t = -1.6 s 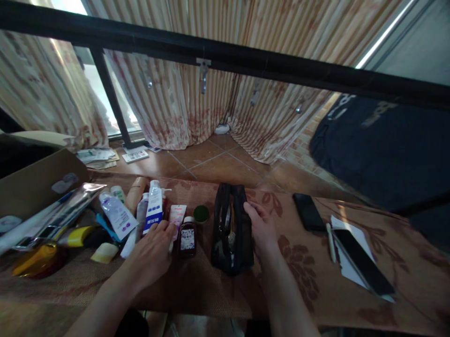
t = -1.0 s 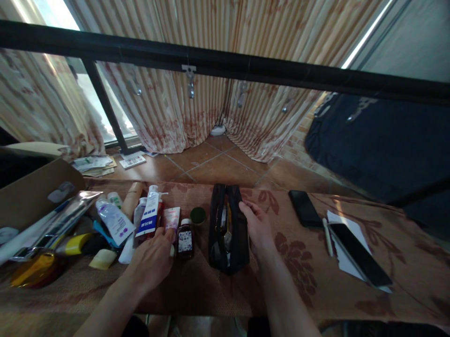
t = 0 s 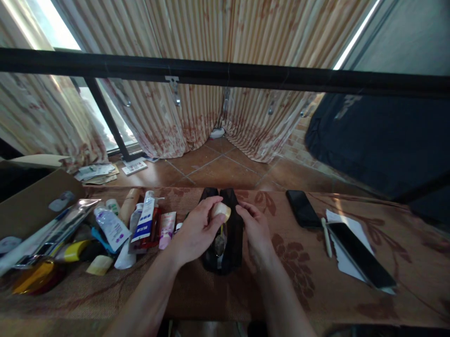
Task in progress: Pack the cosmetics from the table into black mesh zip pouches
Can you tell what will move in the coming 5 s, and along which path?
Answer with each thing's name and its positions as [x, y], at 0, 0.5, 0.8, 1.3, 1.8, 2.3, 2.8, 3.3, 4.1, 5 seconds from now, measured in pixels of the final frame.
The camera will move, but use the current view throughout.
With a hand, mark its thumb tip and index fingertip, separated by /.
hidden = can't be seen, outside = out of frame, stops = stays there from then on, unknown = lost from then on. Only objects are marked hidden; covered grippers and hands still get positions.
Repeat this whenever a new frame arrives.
small cream-colored jar: [221, 213] [209, 216] [213, 218] [215, 219] [217, 233] [220, 233] [220, 233] hidden hidden hidden
left hand: [224, 215]/[224, 200] [211, 220]/[213, 206] [215, 223]/[218, 209] [215, 223]/[217, 209] [216, 215]/[219, 203] [211, 213]/[210, 208] [214, 221]/[215, 226] [217, 220]/[211, 233] stops
right hand: [236, 206]/[236, 203] [240, 205]/[241, 203] [239, 205]/[240, 203] [239, 205]/[239, 204] [238, 206]/[239, 205] [237, 205]/[237, 205] [236, 205]/[236, 206] [230, 208]/[230, 210] stops

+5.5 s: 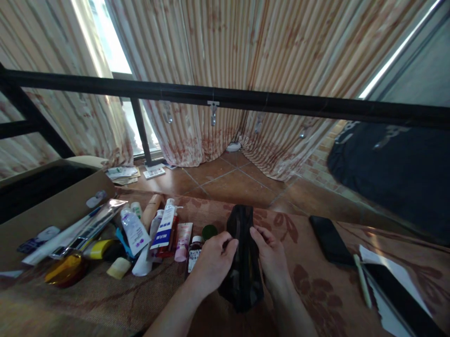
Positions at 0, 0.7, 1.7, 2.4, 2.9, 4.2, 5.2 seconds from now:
left hand: [237, 240]/[232, 255] [240, 241]/[232, 252] [241, 248]/[231, 258] [239, 245]/[229, 258] [239, 243]/[230, 258] [234, 241]/[229, 258] [249, 249]/[231, 263]

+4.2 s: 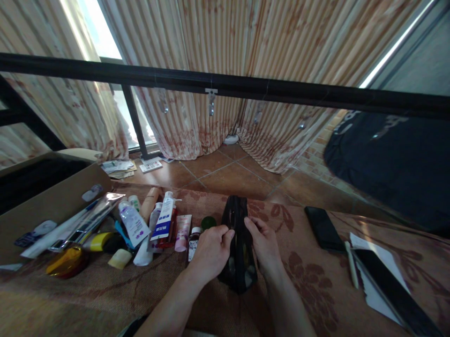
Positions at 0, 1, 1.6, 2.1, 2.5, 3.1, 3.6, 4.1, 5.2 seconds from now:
left hand: [232, 231]/[228, 247] [247, 238]/[229, 252] [240, 237]/[224, 252] [239, 235]/[227, 252] [240, 236]/[226, 252] [240, 235]/[227, 251] [237, 229]/[226, 248] [234, 226]/[226, 246] [223, 227]/[227, 234]

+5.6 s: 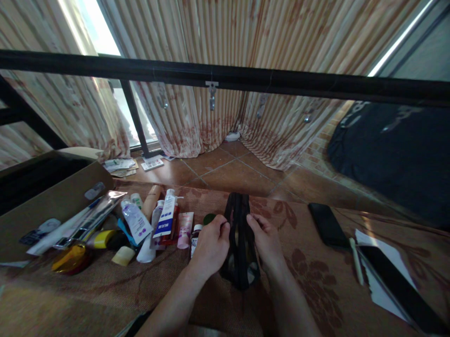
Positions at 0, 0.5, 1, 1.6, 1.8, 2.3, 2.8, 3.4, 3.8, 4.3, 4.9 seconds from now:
left hand: [226, 224]/[230, 233] [229, 224]/[229, 235] [231, 225]/[228, 235] [236, 222]/[229, 235] [236, 223]/[228, 234] [232, 225]/[224, 233] [239, 225]/[233, 238] stops
right hand: [247, 215]/[244, 218] [248, 215]/[244, 217] [247, 215]/[245, 218] [248, 221]/[245, 218] [251, 222]/[247, 220] [258, 220]/[254, 220] [252, 218]/[248, 216] [255, 213]/[252, 215] stops

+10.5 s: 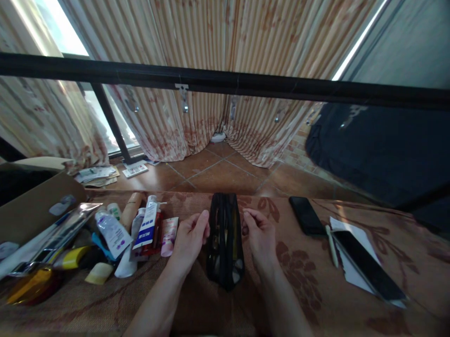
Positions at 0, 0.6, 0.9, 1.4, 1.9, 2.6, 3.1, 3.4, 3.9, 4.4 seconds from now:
left hand: [209, 212]/[208, 231] [221, 223]/[213, 236] [221, 222]/[214, 236] [221, 223]/[213, 239] [220, 223]/[213, 239] [219, 224]/[213, 241] [218, 223]/[215, 240] [222, 223]/[217, 241] stops
right hand: [245, 211]/[241, 211] [254, 216]/[251, 216] [255, 229]/[253, 234] [227, 315]/[226, 310] [219, 302]/[222, 311] [221, 300]/[224, 315] [223, 303]/[227, 322] [229, 294]/[230, 312] [231, 286]/[233, 297] [235, 279]/[232, 296]

